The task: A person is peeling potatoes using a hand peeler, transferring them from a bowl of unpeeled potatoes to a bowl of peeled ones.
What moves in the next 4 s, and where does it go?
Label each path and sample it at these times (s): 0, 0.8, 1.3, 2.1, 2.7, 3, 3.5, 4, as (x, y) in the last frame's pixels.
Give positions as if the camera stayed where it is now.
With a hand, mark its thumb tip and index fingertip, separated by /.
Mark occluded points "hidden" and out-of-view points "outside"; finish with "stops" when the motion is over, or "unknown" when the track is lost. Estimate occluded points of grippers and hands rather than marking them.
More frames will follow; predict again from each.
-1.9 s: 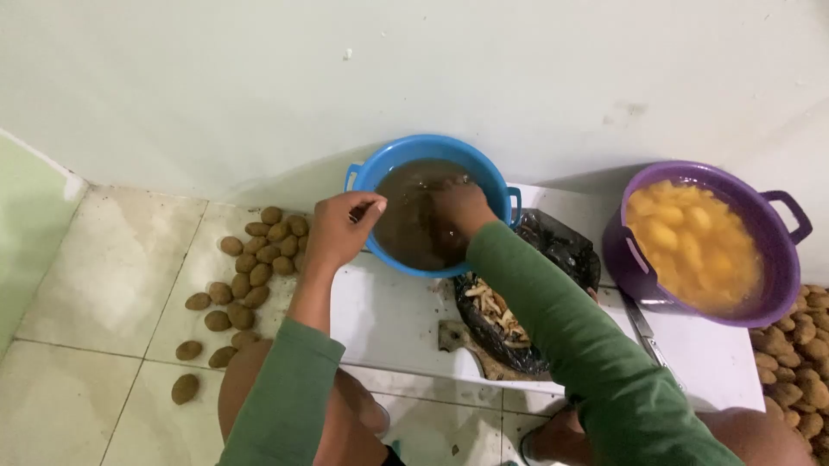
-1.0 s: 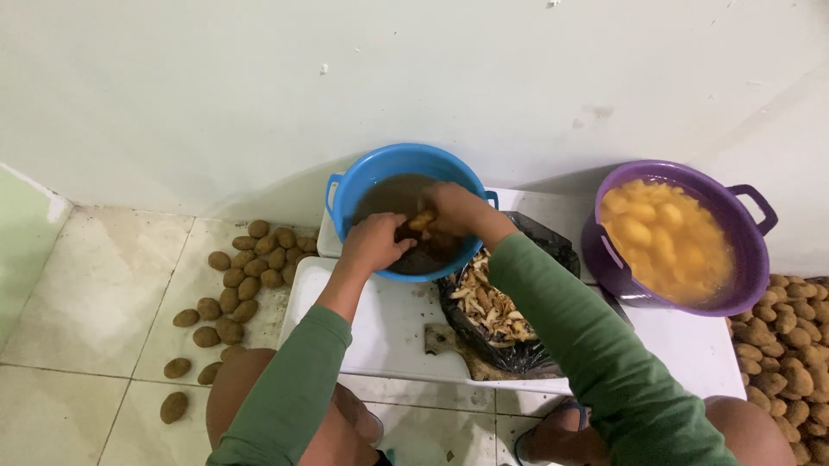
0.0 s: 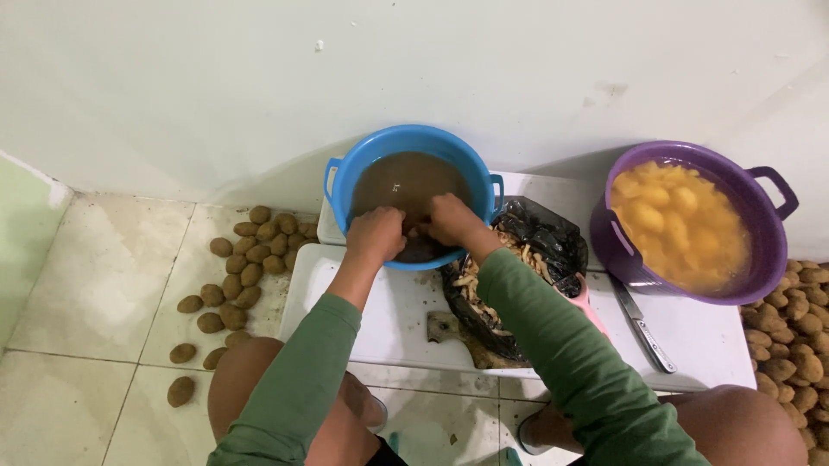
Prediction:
left hand: (402, 239)/(399, 222) (412, 229)/(401, 203) (412, 239)/(401, 219) (403, 235)/(393, 231) (399, 227)/(394, 218) (400, 225)/(398, 214) (403, 221)/(404, 210) (398, 223)/(400, 217)
right hand: (424, 229)/(431, 228) (418, 208)/(422, 215) (414, 200)/(417, 220) (421, 205)/(432, 216) (401, 203)/(420, 221) (416, 201)/(430, 226) (418, 198)/(426, 223) (413, 203)/(427, 233)

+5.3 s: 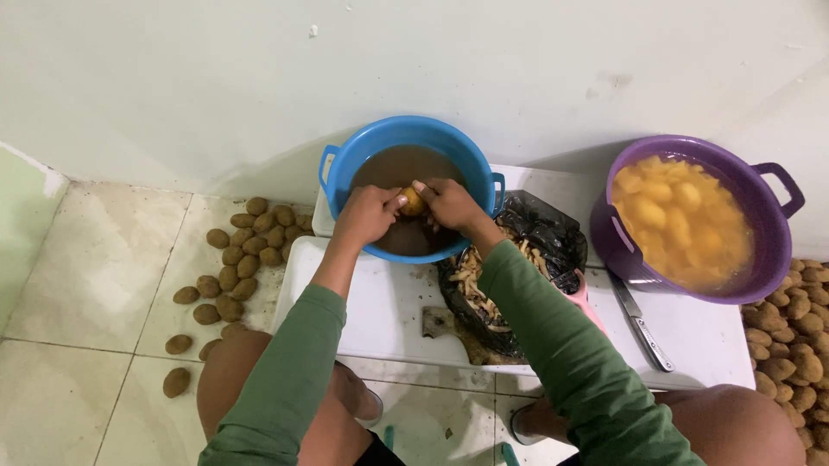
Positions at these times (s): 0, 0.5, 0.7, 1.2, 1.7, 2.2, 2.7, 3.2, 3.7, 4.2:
left hand: (403, 194)/(399, 197) (397, 199)/(397, 198) (396, 223)/(396, 206) (396, 227)/(395, 198) (399, 223)/(396, 204) (401, 212)/(402, 202) (399, 197)/(401, 192) (392, 202)/(389, 215) (399, 195)/(405, 195) (415, 236)/(406, 206)
right hand: (416, 184)/(415, 198) (413, 190)/(419, 210) (411, 207)/(419, 208) (406, 231)/(404, 197) (415, 219)/(419, 210) (408, 214)/(429, 217) (405, 211)/(414, 202) (407, 214)/(411, 197) (414, 215)/(412, 189) (403, 209)/(403, 198)

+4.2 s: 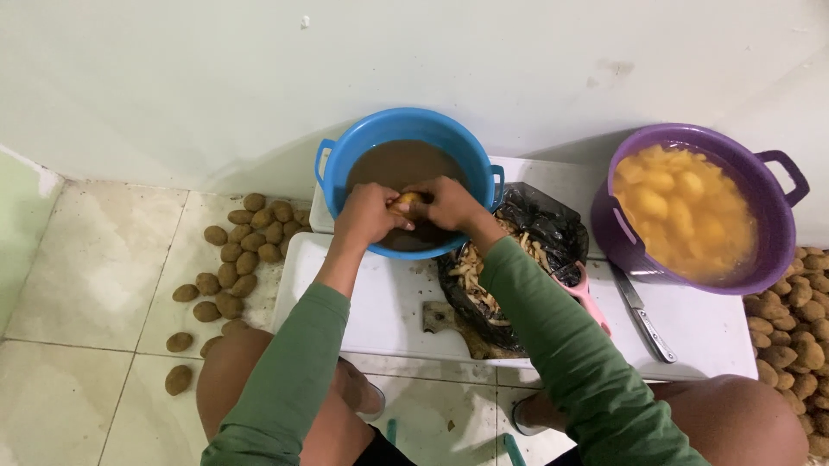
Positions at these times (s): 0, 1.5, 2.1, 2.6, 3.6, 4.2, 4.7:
yellow-brown potato: (409, 202) (404, 207) (413, 185) (420, 185) (419, 163) stops
left hand: (413, 231)/(403, 201) (387, 215)/(384, 224) (419, 210)/(412, 165) (415, 203)/(404, 176) (383, 180)/(383, 175) (389, 177)/(379, 196) (388, 176)/(389, 172)
right hand: (400, 204)/(400, 192) (422, 217)/(428, 215) (426, 173)/(431, 162) (417, 183)/(421, 172) (409, 180)/(412, 143) (404, 173)/(418, 141) (405, 178)/(419, 143)

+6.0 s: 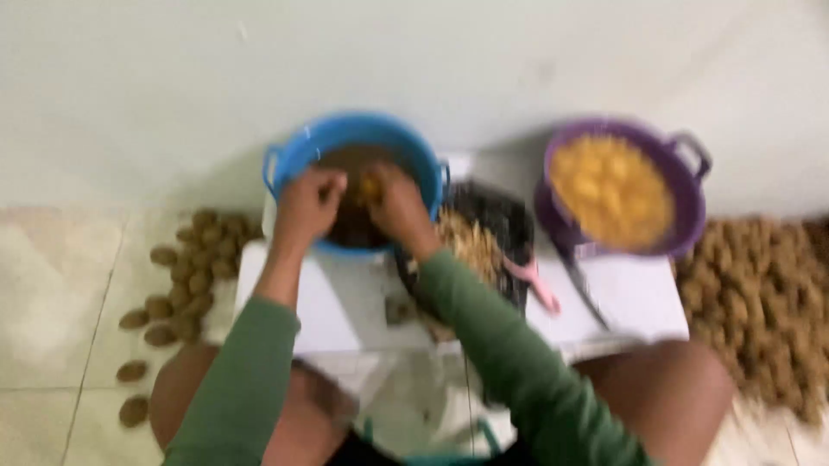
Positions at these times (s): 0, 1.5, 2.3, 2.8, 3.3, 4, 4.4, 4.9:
yellow-brown potato: (370, 188) (351, 196) (334, 191) (323, 197) (326, 197) (342, 196) (394, 236) (384, 213)
pink Y-shaped peeler: (532, 278) (532, 278) (532, 278) (537, 276) (538, 272) (527, 270) (536, 262) (515, 257)
left hand: (344, 182)/(343, 179) (352, 211)/(349, 181) (347, 207)/(330, 178) (338, 213)/(315, 175) (340, 211)/(324, 178) (346, 192)/(324, 180) (390, 230)/(387, 215) (398, 224)/(381, 194)
right hand: (363, 196)/(363, 173) (524, 261)/(518, 239) (555, 295)/(553, 276) (546, 297)/(544, 277) (543, 294)/(543, 273) (531, 291)/(534, 275) (539, 280)/(541, 268) (519, 274)/(519, 255)

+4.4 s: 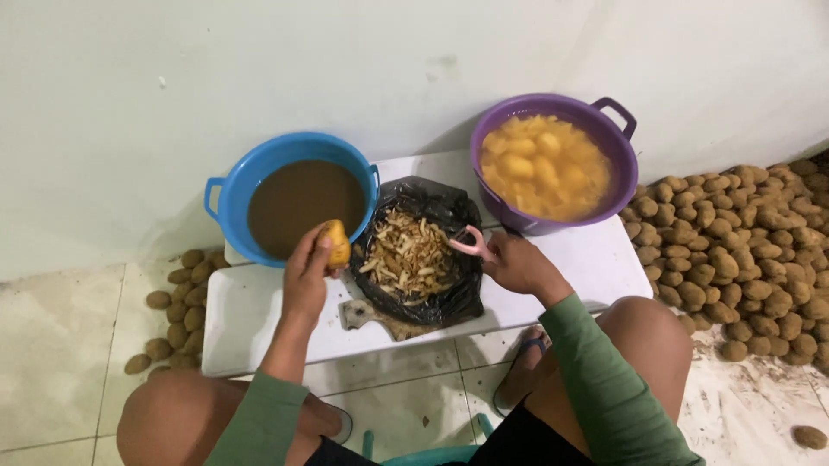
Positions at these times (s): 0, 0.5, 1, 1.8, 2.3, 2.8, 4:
yellow-brown potato: (333, 243) (314, 223) (392, 247) (403, 258) (402, 257) (399, 252) (390, 241)
pink Y-shaped peeler: (482, 251) (460, 248) (447, 243) (426, 252) (419, 254) (415, 252) (408, 254)
left hand: (325, 238)/(327, 226) (327, 231)/(309, 206) (395, 249)/(383, 230) (393, 244)/(401, 230) (387, 248)/(396, 232) (379, 245)/(392, 232) (371, 239)/(381, 228)
right hand: (486, 268)/(491, 257) (467, 265)/(467, 248) (453, 261)/(450, 247) (431, 266)/(424, 240) (427, 268)/(412, 244) (422, 267)/(413, 241) (416, 275)/(408, 242)

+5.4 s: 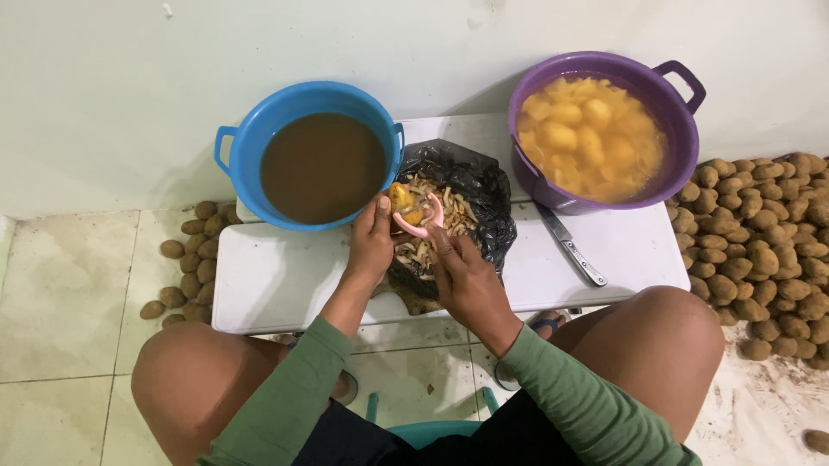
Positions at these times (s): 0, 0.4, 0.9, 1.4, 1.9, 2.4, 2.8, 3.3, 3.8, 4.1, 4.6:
yellow-brown potato: (405, 205) (401, 203) (394, 218) (387, 210) (378, 207) (380, 208) (349, 196) (384, 210) (397, 211) (407, 217) (406, 222)
pink Y-shaped peeler: (430, 233) (431, 236) (420, 247) (417, 244) (415, 249) (417, 250) (438, 244) (464, 218) (461, 221) (446, 219) (431, 222)
left hand: (381, 198)/(397, 185) (380, 196)/(392, 182) (372, 195)/(404, 208) (356, 194)/(389, 200) (349, 192)/(382, 199) (350, 194)/(384, 200) (309, 175)/(346, 178) (358, 184)/(390, 191) (375, 193)/(405, 192) (389, 197)/(413, 191) (384, 203)/(403, 193)
right hand: (436, 258)/(428, 222) (438, 261)/(429, 225) (431, 269)/(418, 234) (425, 267)/(415, 231) (422, 271)/(414, 235) (424, 272)/(419, 236) (440, 263)/(435, 241) (483, 234)/(468, 215) (468, 236)/(461, 212) (454, 238)/(448, 206) (438, 244)/(433, 208)

